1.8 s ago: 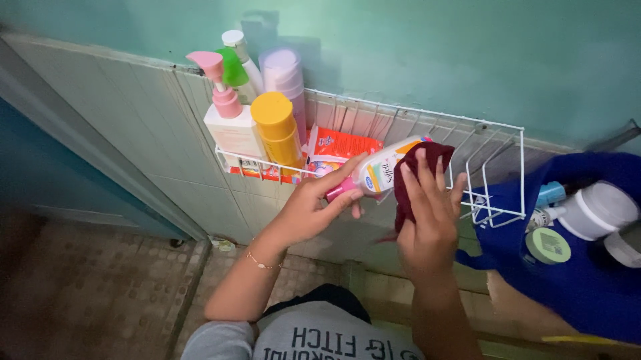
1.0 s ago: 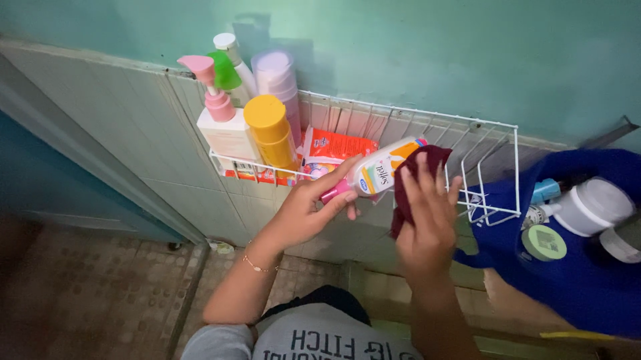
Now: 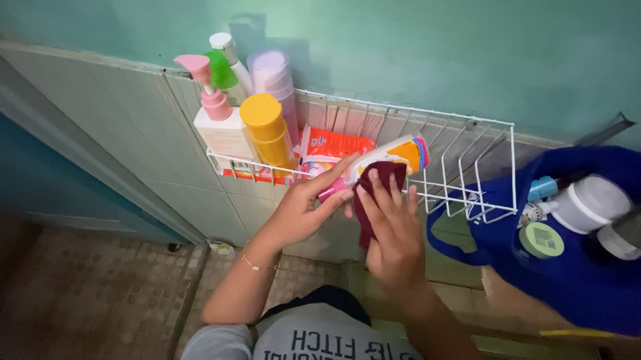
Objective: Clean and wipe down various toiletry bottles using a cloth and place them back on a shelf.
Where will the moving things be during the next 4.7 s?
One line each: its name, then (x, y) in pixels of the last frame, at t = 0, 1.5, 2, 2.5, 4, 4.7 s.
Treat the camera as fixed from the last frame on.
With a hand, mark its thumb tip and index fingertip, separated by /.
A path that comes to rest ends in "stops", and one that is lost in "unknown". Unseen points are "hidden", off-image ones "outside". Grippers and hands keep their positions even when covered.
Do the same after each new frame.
maroon cloth: (377, 192) (406, 182) (392, 181) (404, 177) stops
right hand: (378, 221)/(364, 188) (404, 211)/(393, 173) (395, 212)/(377, 175) (405, 202)/(393, 164) (406, 203)/(390, 171) (411, 204)/(390, 172)

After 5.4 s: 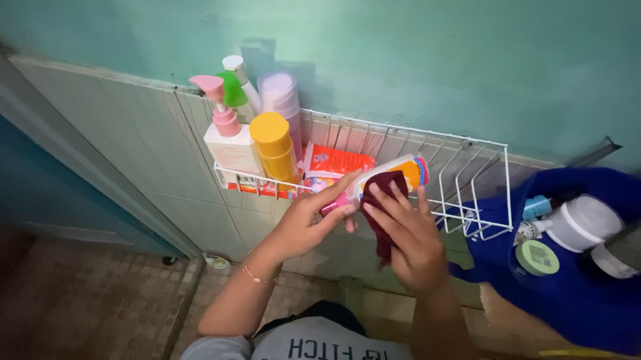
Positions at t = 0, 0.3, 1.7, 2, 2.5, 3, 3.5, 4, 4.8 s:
maroon cloth: (384, 202) (388, 197) (404, 193) (383, 203) (396, 191) (407, 178) (395, 182) (392, 181) (403, 185)
right hand: (397, 230)/(372, 202) (398, 225)/(373, 198) (407, 217)/(391, 188) (393, 229)/(368, 204) (406, 216)/(385, 186) (408, 205)/(395, 170) (402, 215)/(382, 180) (395, 210)/(378, 183) (405, 210)/(389, 187)

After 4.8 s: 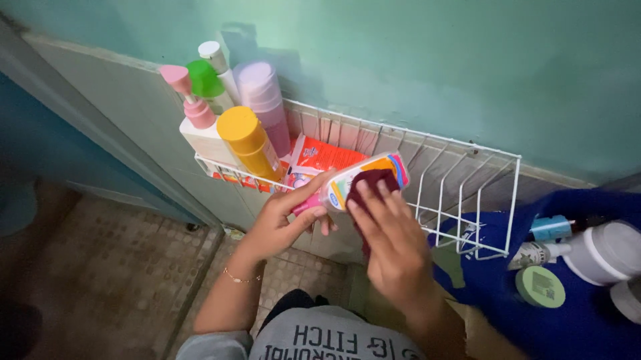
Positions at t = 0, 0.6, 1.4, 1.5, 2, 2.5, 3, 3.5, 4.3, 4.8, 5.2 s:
maroon cloth: (372, 198) (369, 202) (353, 208) (352, 211) (376, 195) (360, 203) (352, 210) (367, 199) (359, 197) (348, 203) (348, 203)
right hand: (373, 225)/(354, 200) (369, 228)/(354, 199) (358, 240)/(336, 206) (363, 237)/(337, 207) (381, 227)/(362, 187) (372, 232)/(344, 198) (364, 238)/(334, 210) (376, 230)/(352, 191) (362, 231)/(340, 195) (352, 233)/(328, 209) (355, 232)/(329, 210)

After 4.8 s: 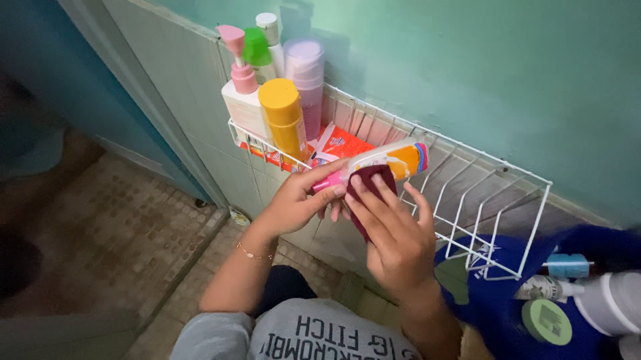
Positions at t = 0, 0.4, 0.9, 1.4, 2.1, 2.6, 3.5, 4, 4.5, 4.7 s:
right hand: (368, 222)/(350, 193) (371, 221)/(351, 193) (376, 221)/(356, 195) (375, 221)/(363, 186) (364, 221)/(346, 198) (366, 221)/(346, 194) (369, 217)/(357, 181) (368, 225)/(350, 195) (377, 218)/(370, 180) (365, 220)/(350, 188)

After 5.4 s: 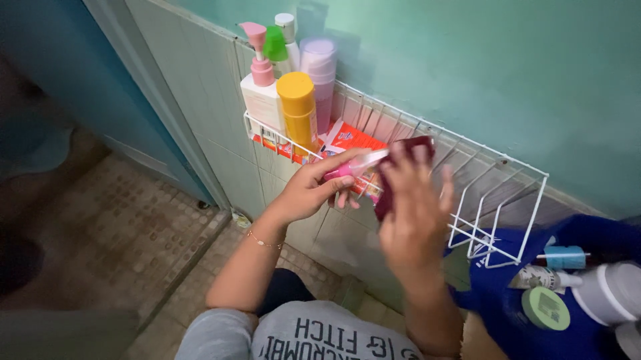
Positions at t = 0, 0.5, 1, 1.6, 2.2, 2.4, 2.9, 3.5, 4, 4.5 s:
maroon cloth: (402, 168) (380, 173) (400, 174) (404, 171) (389, 178) (403, 170) (376, 181) (408, 173) (377, 180) (393, 180)
right hand: (398, 202)/(389, 163) (379, 201)/(366, 173) (396, 203)/(388, 165) (401, 206)/(388, 168) (399, 213)/(377, 168) (398, 208)/(388, 165) (383, 216)/(358, 182) (405, 208)/(396, 165) (385, 217)/(361, 185) (398, 212)/(380, 172)

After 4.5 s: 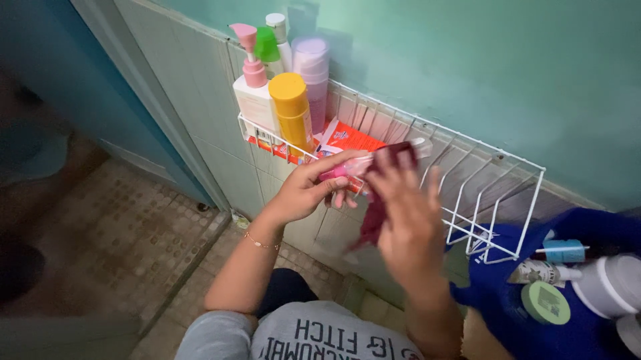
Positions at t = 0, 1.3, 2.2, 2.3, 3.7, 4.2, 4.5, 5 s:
white lotion bottle with pink cap: (376, 161) (390, 181) (383, 189) (382, 192) (376, 182) (370, 167) (368, 168) (374, 171)
maroon cloth: (388, 178) (377, 197) (378, 200) (406, 191) (388, 182) (379, 173) (391, 173) (379, 185)
left hand: (344, 182)/(357, 151) (348, 207)/(358, 164) (340, 217)/(351, 176) (341, 218)/(351, 175) (333, 204)/(346, 164) (327, 186)/(347, 149) (329, 187)/(346, 149) (334, 189)/(349, 150)
right hand: (394, 210)/(374, 170) (380, 227)/(379, 187) (380, 229)/(361, 193) (397, 226)/(390, 179) (377, 223)/(362, 179) (370, 212)/(350, 169) (376, 207)/(367, 164) (368, 216)/(359, 173)

